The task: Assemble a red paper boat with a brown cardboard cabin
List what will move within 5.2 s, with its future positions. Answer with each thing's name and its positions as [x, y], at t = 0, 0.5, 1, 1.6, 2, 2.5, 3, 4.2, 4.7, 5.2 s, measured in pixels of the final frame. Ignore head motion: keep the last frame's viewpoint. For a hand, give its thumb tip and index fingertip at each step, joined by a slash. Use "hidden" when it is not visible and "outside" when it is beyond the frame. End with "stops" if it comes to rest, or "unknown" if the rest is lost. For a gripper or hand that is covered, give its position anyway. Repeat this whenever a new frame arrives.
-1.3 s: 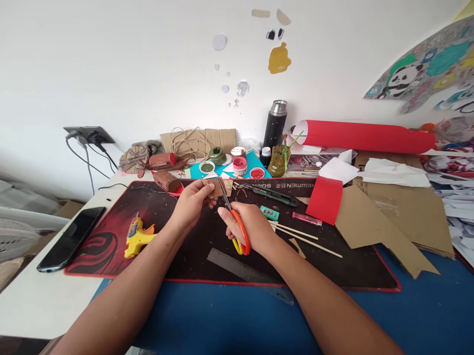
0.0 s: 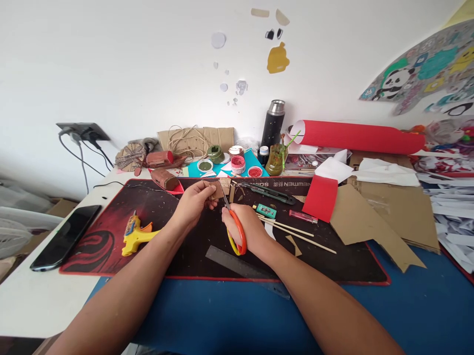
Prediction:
orange and yellow scissors: [231, 215] [250, 192] [243, 197] [257, 187] [271, 180] [267, 181] [247, 198] [246, 196] [243, 200] [240, 199]
small brown cardboard piece: hidden hidden hidden [242, 179] [257, 170] [253, 172] [233, 194] [228, 207] [228, 208] [224, 207]
left hand: [220, 187]/[214, 191] [216, 180]/[211, 187] [228, 187]/[220, 193] [218, 181]/[221, 187] [236, 202]/[229, 200] [230, 194]/[225, 196] [219, 188]/[210, 187] [216, 186]/[215, 186] [234, 207]/[231, 213] [215, 186]/[211, 193]
right hand: [223, 209]/[230, 224] [239, 189]/[239, 196] [227, 195]/[238, 203] [245, 183]/[251, 190] [260, 173]/[266, 184] [256, 176]/[260, 185] [235, 196]/[243, 203] [233, 193]/[239, 202] [226, 198]/[233, 205] [234, 185]/[223, 198]

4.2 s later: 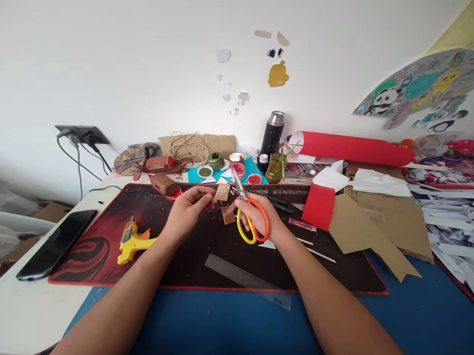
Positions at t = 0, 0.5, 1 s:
left hand: [218, 193]/[216, 193] [234, 215]/[231, 220] [216, 193]/[211, 200]
right hand: [233, 201]/[239, 209] [227, 205]/[233, 213] [236, 193]/[223, 205]

